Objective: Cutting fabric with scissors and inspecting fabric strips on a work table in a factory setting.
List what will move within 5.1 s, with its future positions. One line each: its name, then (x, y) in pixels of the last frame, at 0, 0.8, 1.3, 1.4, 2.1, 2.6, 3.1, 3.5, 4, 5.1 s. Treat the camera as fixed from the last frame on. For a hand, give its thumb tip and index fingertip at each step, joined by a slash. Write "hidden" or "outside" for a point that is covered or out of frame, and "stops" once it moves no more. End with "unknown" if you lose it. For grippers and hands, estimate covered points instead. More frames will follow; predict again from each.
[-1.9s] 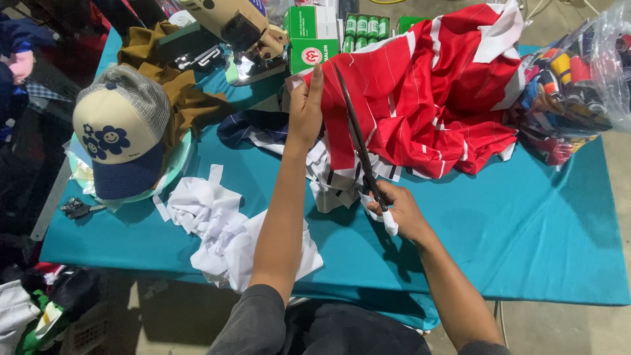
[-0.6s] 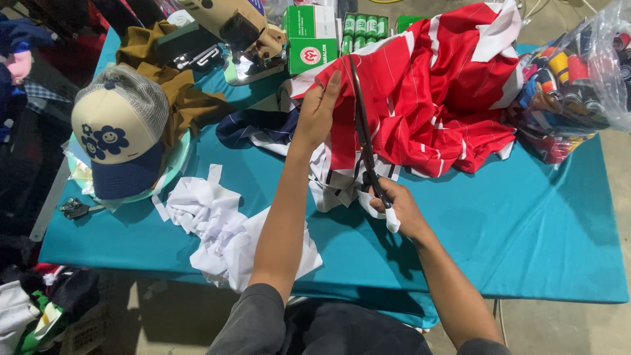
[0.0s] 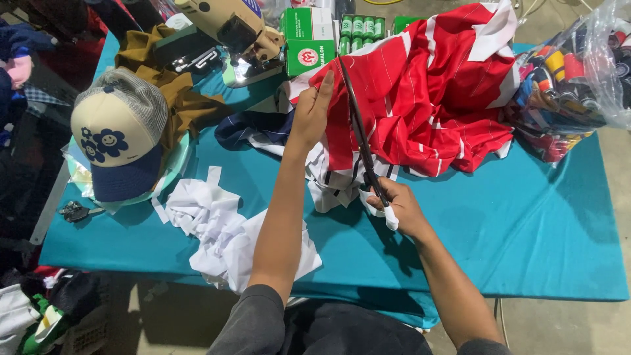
large black scissors: (364, 151) (402, 200) (423, 196) (420, 197) (375, 198) (366, 163) (358, 147) (357, 143) (370, 140) (361, 143)
red and white fabric: (430, 97) (427, 96) (430, 91) (424, 92) (421, 95) (423, 93) (417, 93) (422, 91) stops
left hand: (332, 77)/(332, 113) (307, 81)/(321, 81) (363, 109)/(360, 106) (359, 100)/(361, 97) (337, 92)/(345, 87) (349, 92)/(345, 110) (331, 81)/(338, 83) (329, 64)/(341, 85) (362, 81)/(372, 91) (330, 66)/(346, 66)
right hand: (364, 196)/(372, 200) (421, 254)/(409, 255) (417, 257)/(416, 246) (413, 255)/(410, 245) (401, 263)/(374, 245) (375, 223)/(360, 205) (374, 197)/(353, 190) (366, 200)/(355, 187) (372, 196)/(360, 182) (367, 200)/(354, 189)

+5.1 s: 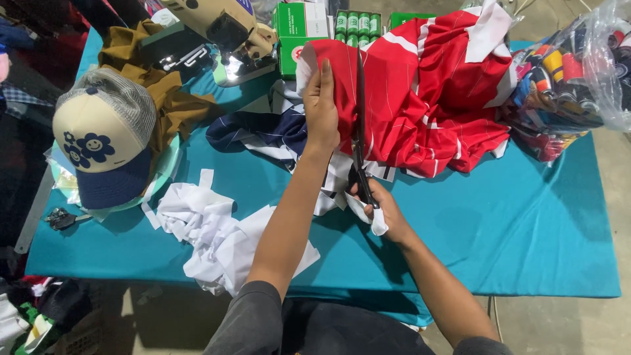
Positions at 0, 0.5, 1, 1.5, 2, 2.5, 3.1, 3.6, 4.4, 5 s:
large black scissors: (359, 146) (354, 148) (354, 147) (353, 145) (356, 147) (367, 146) (369, 144) (368, 141) (367, 141) (377, 188)
left hand: (327, 67)/(343, 67) (317, 65)/(335, 66) (308, 67)/(327, 55) (309, 65)/(327, 54) (315, 66)/(333, 56) (338, 73)/(353, 67) (341, 74)/(359, 71) (341, 71)/(358, 71) (342, 71)/(359, 71) (317, 86)/(328, 87)
right hand: (366, 205)/(351, 192) (364, 203)/(352, 196) (364, 203)/(352, 198) (358, 199)/(355, 198) (362, 205)/(356, 198) (376, 206)/(357, 193) (371, 201)/(358, 192) (361, 193)/(358, 191) (358, 192)/(357, 193) (398, 222)/(382, 226)

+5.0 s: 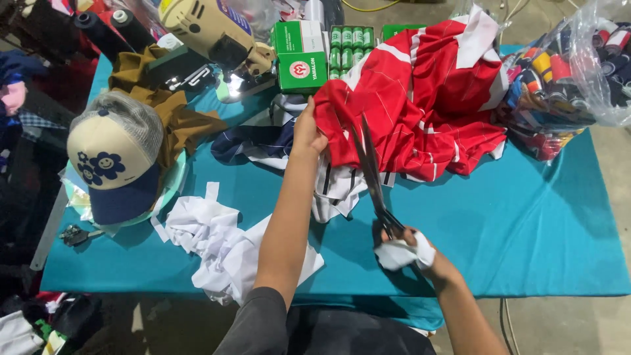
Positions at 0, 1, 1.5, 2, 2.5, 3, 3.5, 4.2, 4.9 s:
large black scissors: (376, 192) (403, 225) (383, 219) (369, 203) (362, 164) (357, 154) (357, 153) (354, 154) (365, 155)
left hand: (313, 97)/(324, 98) (348, 89)/(350, 104) (338, 87)/(343, 96) (330, 83)/(340, 87) (336, 83)/(348, 77) (330, 87)/(343, 80) (327, 85)/(339, 76) (326, 84)/(339, 75) (343, 88)/(358, 91)
right hand: (397, 225)/(383, 231) (433, 290)/(398, 274) (416, 282)/(386, 274) (397, 263)/(372, 257) (370, 217)/(354, 204) (359, 209)/(357, 198) (359, 203)/(356, 201) (354, 202)/(355, 204) (363, 203)/(360, 200)

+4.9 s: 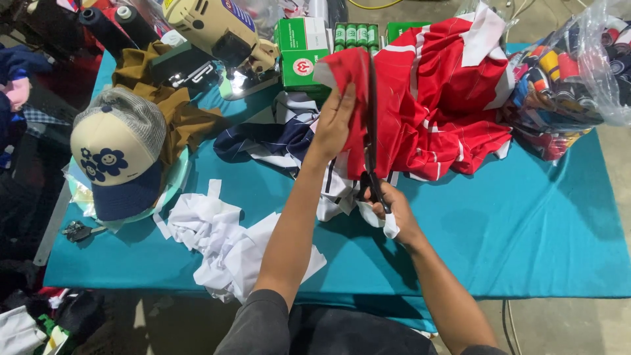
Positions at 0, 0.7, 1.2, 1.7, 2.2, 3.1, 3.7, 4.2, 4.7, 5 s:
large black scissors: (371, 153) (381, 146) (380, 147) (387, 203) (422, 216) (366, 173) (365, 146) stops
red and white fabric: (430, 99) (436, 99) (436, 99) (422, 100) (434, 106) (426, 111) (426, 102) (427, 103) stops
left hand: (349, 84)/(365, 88) (364, 91)/(379, 88) (360, 91)/(377, 92) (300, 98)/(311, 92) (353, 92)/(337, 118) (320, 88)/(331, 73) (322, 87)/(333, 75) (323, 81)/(341, 78) stops
right hand: (369, 202)/(365, 198) (372, 194)/(371, 194) (370, 193)/(371, 196) (414, 251)/(392, 254) (448, 282)/(412, 267) (385, 235)/(366, 219) (370, 210)/(362, 199) (367, 212)/(364, 202) (363, 203)/(363, 200) (365, 201)/(364, 199)

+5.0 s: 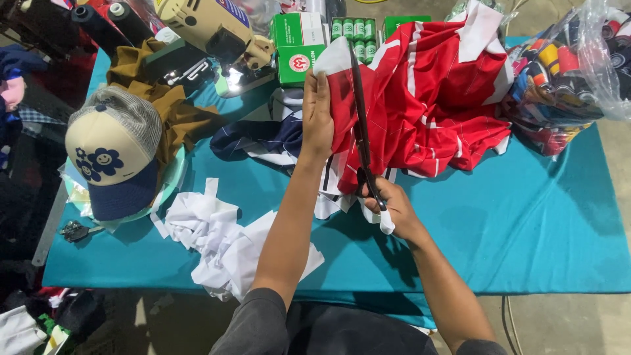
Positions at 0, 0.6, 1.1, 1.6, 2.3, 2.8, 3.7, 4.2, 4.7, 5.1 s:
large black scissors: (363, 144) (379, 138) (382, 137) (390, 138) (370, 145) (382, 149) stops
red and white fabric: (426, 101) (441, 104) (450, 104) (453, 103) (447, 67) stops
red fabric strip with white end: hidden hidden hidden (374, 118) (288, 99) (380, 120) (392, 122) (388, 123) (423, 98) (425, 100)
left hand: (319, 79)/(336, 72) (350, 85)/(365, 79) (350, 88)/(367, 84) (365, 91)/(380, 92) (260, 73)/(272, 67) (382, 124)/(383, 123) unknown
right hand: (362, 198)/(362, 197) (375, 197)/(367, 188) (374, 191)/(371, 189) (379, 191)/(374, 185) (385, 187)/(394, 171) (382, 140)/(369, 119) (405, 102)/(403, 97) (402, 103)/(401, 104) (490, 70)/(490, 80) (548, 81)/(543, 94)

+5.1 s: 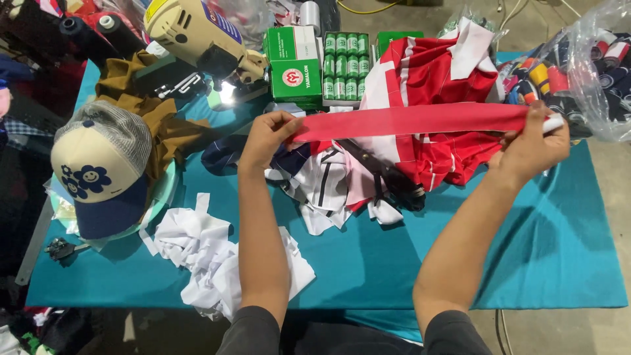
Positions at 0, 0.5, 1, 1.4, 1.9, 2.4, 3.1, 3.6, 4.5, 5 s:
red fabric strip with white end: (419, 119) (408, 91) (403, 126) (360, 149) (394, 120) (377, 120) (371, 112) (375, 142) (371, 146) (369, 148)
left hand: (303, 120)/(298, 131) (259, 107)/(243, 86) (312, 121)/(301, 97) (366, 157)/(373, 126) (337, 151)/(329, 147) (310, 113)/(310, 115) (354, 117)/(343, 88) (372, 145)/(376, 130) (373, 132)/(372, 126) (372, 128)/(377, 125)
right hand: (540, 102)/(536, 114) (552, 112)/(570, 108) (507, 94)/(502, 92) (363, 161)/(349, 146) (457, 96)/(456, 89) (448, 98)/(439, 90) (383, 139)/(385, 134) (388, 135)/(401, 122) (381, 136)/(380, 124) (383, 129)/(379, 126)

